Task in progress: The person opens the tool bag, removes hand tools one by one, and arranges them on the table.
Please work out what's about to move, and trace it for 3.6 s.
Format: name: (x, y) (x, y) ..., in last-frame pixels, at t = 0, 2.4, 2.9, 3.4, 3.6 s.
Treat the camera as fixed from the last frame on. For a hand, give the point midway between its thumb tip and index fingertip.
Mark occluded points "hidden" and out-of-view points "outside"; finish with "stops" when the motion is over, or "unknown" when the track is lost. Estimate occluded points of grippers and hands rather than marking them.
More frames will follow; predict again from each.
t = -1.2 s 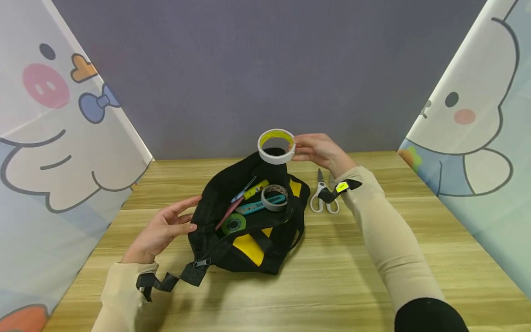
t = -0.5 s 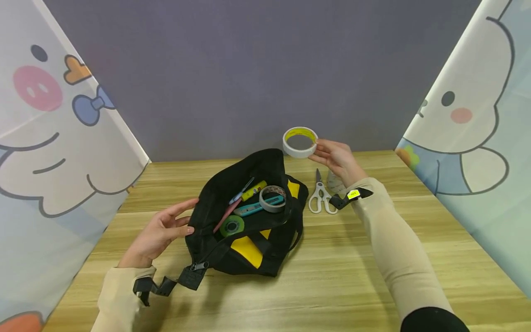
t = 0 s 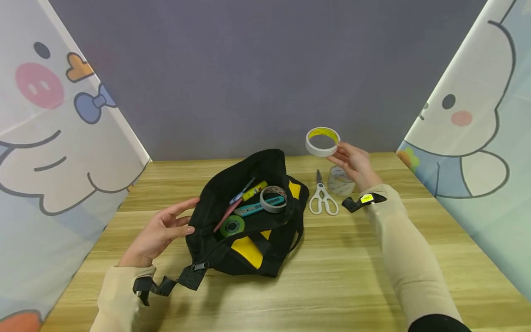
white tape roll with yellow core: (323, 142) (369, 183) stops
right hand: (339, 142) (384, 189) (366, 155) (291, 141) (263, 147)

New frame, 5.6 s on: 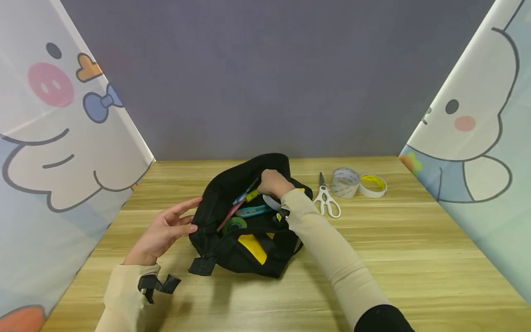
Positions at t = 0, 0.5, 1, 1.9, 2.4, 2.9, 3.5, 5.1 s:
white tape roll with red-printed core: (273, 201) (273, 197) (270, 184) (273, 165) (289, 152) (326, 149) (364, 155) (402, 187)
right hand: (263, 191) (259, 192) (262, 172) (277, 150) (302, 139) (342, 141) (381, 153) (419, 171)

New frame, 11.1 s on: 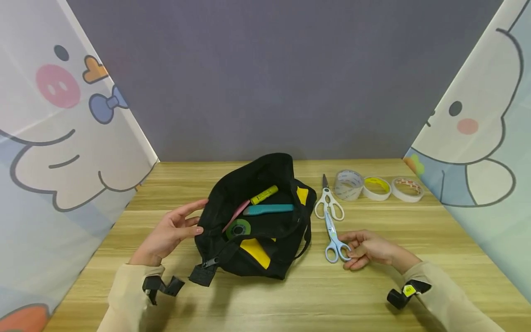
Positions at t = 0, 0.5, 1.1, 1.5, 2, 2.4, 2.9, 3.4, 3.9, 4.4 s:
green tape roll: (238, 230) (238, 230) (238, 230) (238, 230) (238, 230) (238, 230) (242, 228) (244, 224) (248, 215) hidden
right hand: (345, 252) (347, 256) (318, 216) (266, 190) (236, 198) (242, 220) (240, 225) (244, 223) (245, 210) unknown

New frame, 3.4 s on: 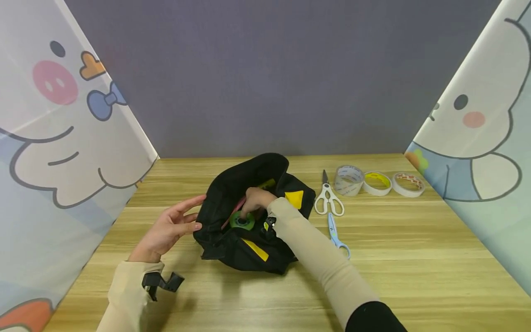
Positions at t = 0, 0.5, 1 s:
right hand: (243, 219) (244, 206) unknown

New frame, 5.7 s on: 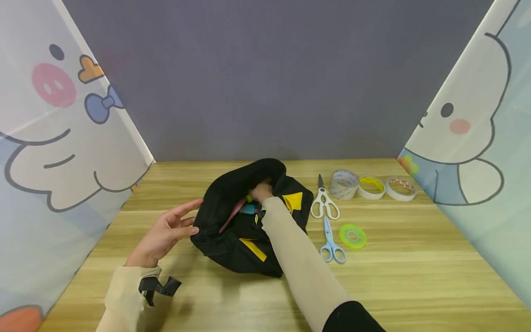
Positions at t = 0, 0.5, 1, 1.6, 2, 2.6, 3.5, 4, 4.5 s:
yellow glue stick: (251, 196) (248, 195) (247, 196) (258, 170) (283, 158) (326, 168) (373, 202) (379, 215) (379, 216)
right hand: (256, 188) (242, 200) (241, 199) (252, 176) (279, 165) (325, 173) (373, 210) (378, 226) (394, 196)

